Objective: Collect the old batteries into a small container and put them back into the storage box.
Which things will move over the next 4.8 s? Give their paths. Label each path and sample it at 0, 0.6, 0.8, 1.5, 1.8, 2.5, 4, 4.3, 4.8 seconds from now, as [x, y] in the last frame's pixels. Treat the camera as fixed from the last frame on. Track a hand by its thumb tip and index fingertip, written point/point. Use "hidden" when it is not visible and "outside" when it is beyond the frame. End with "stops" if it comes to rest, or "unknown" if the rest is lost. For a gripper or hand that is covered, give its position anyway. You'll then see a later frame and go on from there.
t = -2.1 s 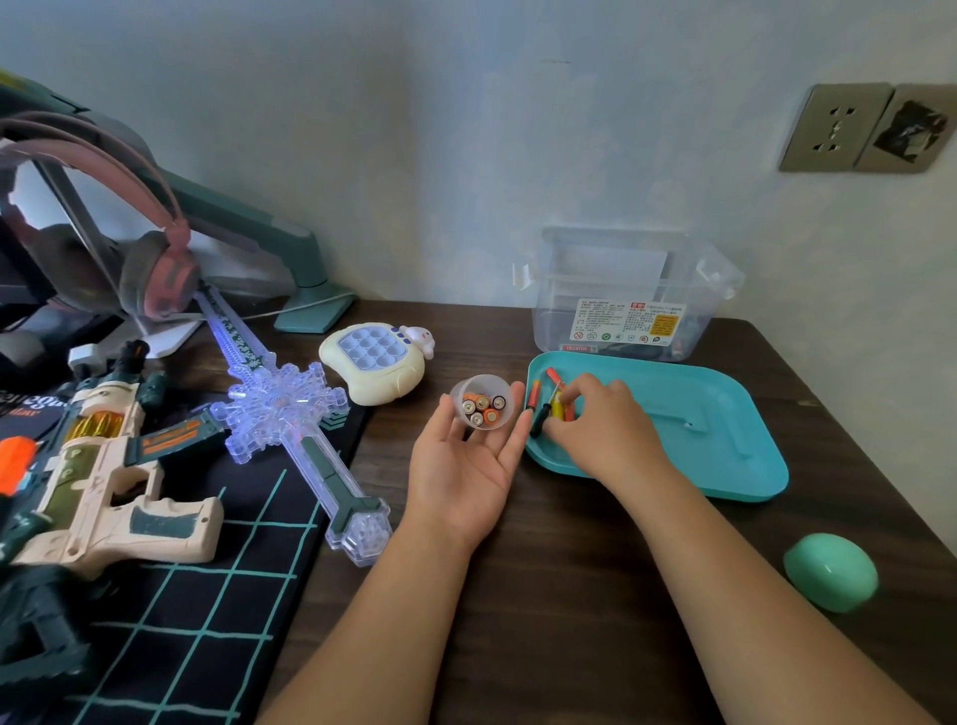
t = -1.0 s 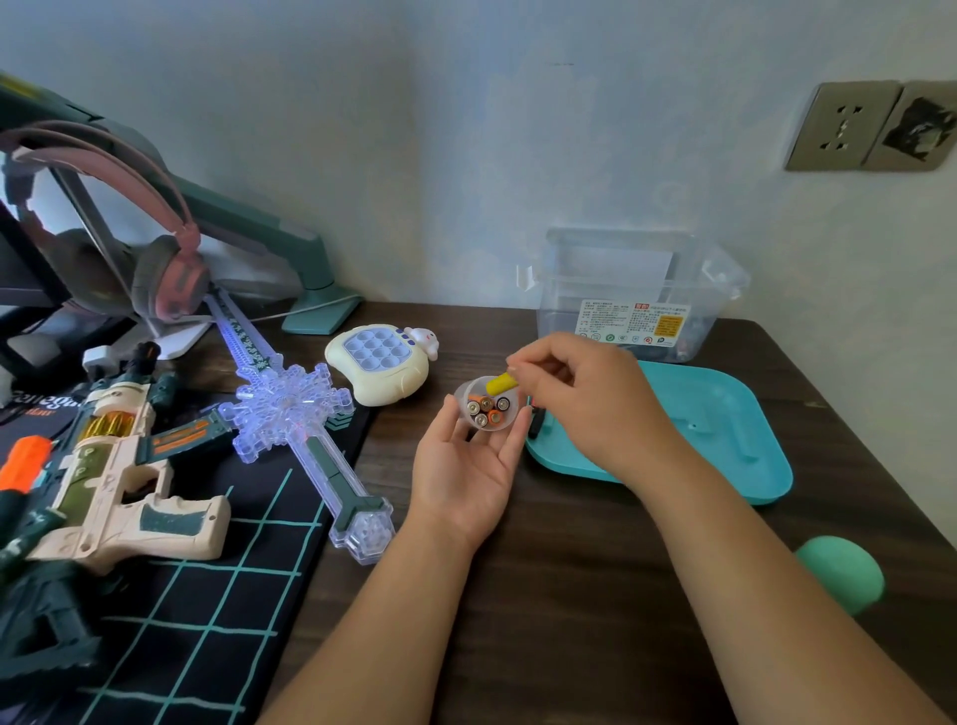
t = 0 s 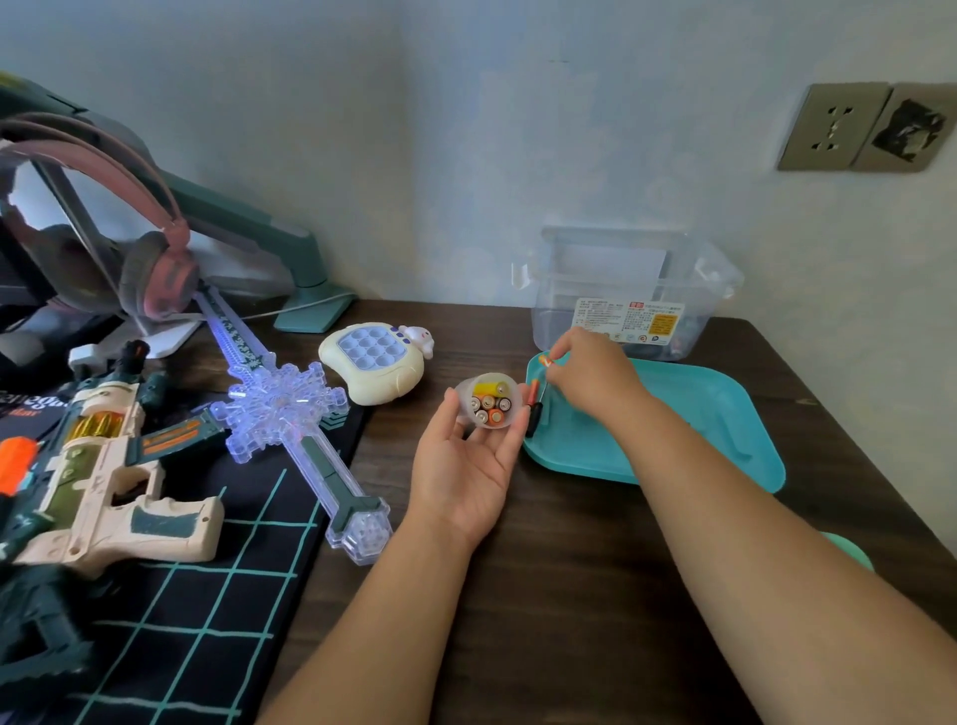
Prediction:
orange battery: [546, 362] [516, 350] [501, 367] [470, 379] [473, 391] [482, 382] hidden hidden hidden
orange battery: [532, 392] [532, 392] hidden hidden hidden [524, 388] [486, 389] stops
left hand: [466, 384]/[499, 383] [457, 384]/[495, 383] [454, 384]/[495, 380] [450, 385]/[496, 383] [450, 382]/[494, 383] [448, 375]/[492, 381] [460, 372]/[518, 384] [455, 370]/[514, 383] [452, 373]/[512, 384]
right hand: [551, 366]/[555, 359] [519, 367]/[512, 351] [501, 382]/[494, 363] [476, 370]/[468, 359] [482, 364]/[467, 366] [523, 397]/[524, 355] [496, 379]/[502, 373] [488, 382]/[491, 384] [491, 374]/[507, 376]

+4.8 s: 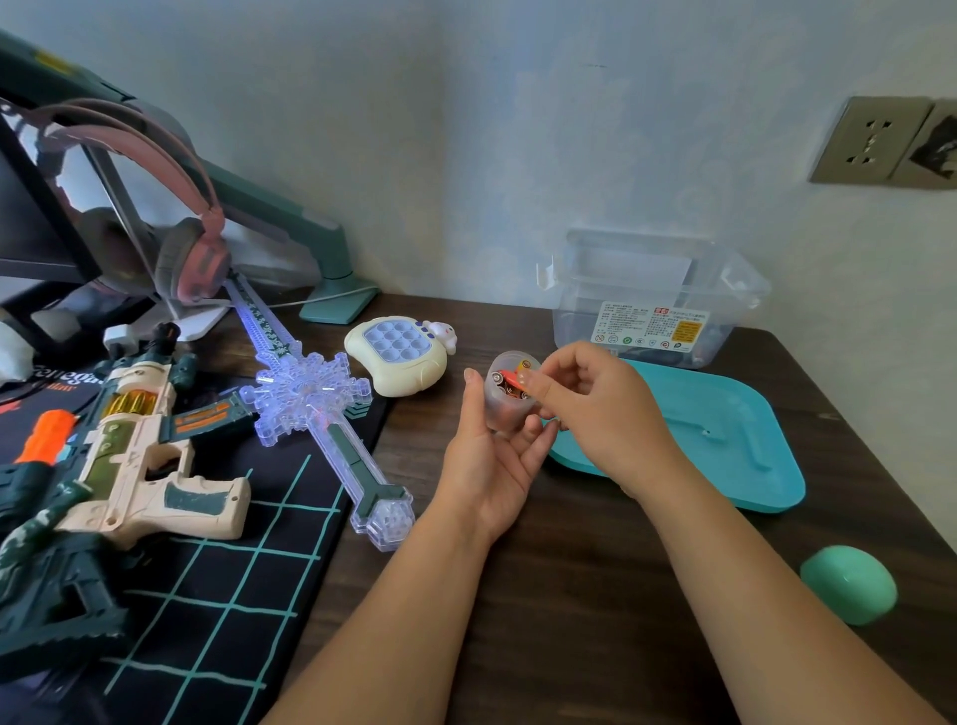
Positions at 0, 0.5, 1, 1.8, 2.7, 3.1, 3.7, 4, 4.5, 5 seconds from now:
small clear plastic container: [510, 392] [518, 393] [519, 391] [616, 429] [580, 433] [558, 425] [534, 399] [511, 409] [514, 413] [503, 413]
green dome cap: [849, 583] [849, 583] [849, 583] [867, 617] [653, 425] [615, 417] [569, 366] [537, 364] [530, 373] [524, 370]
orange battery: [516, 381] [528, 385] [523, 382] [633, 418] hidden hidden hidden hidden hidden hidden
black battery: [555, 427] [555, 427] [555, 427] [555, 427] [555, 427] [555, 427] [555, 427] [555, 427] [576, 422] [597, 418]
left hand: [479, 370]/[537, 384] [488, 369]/[538, 385] [488, 367]/[537, 381] [604, 398]/[629, 402] [579, 403]/[609, 411] [561, 390]/[588, 409] [525, 368]/[555, 381] [505, 374]/[532, 382] [502, 375]/[534, 389] [492, 375]/[523, 386]
right hand: [520, 372]/[536, 375] [537, 380]/[540, 390] [534, 370]/[538, 380] [782, 559]/[801, 511] [627, 443]/[620, 366] [591, 434]/[578, 365] [581, 342]/[569, 319] [596, 307]/[566, 316] [552, 343]/[533, 330] [599, 413]/[604, 402]

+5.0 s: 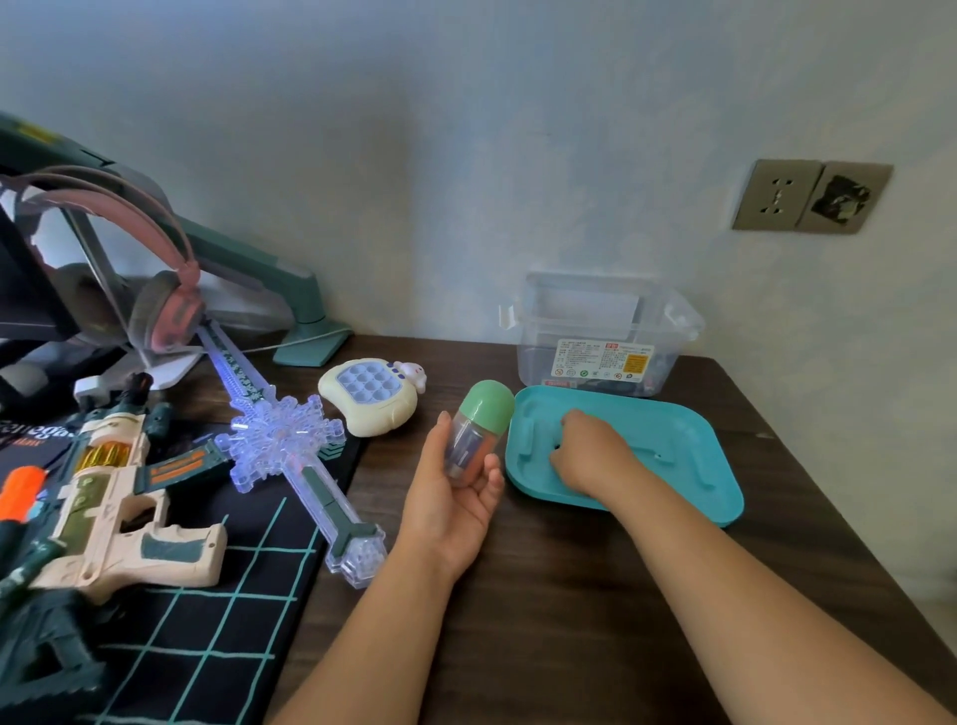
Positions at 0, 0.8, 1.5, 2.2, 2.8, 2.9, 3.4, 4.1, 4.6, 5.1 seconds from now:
small clear plastic container: [470, 447] [600, 295] hidden hidden hidden hidden hidden hidden hidden hidden
green dome cap: [487, 407] [620, 279] [614, 333] [614, 333] hidden hidden hidden hidden hidden hidden
teal storage box lid: [622, 453] [622, 453] [622, 453] [627, 442] [622, 289] [618, 295] [602, 307] [597, 311] [598, 304] [595, 296]
left hand: [457, 413]/[488, 421] [515, 292]/[501, 275] [512, 383]/[503, 378] [516, 425]/[518, 424] [521, 264]/[503, 300] [519, 270]/[501, 303] [519, 275]/[515, 312] [513, 278]/[503, 311] [534, 308]/[510, 317] [540, 312]/[510, 305]
right hand: [560, 442]/[565, 432] [589, 279]/[621, 274] [613, 262]/[609, 274] [729, 429]/[725, 425] [715, 278]/[714, 294] [700, 279]/[706, 301] [669, 297]/[662, 309] [678, 296]/[674, 321] [702, 309]/[705, 315] [665, 308]/[681, 304]

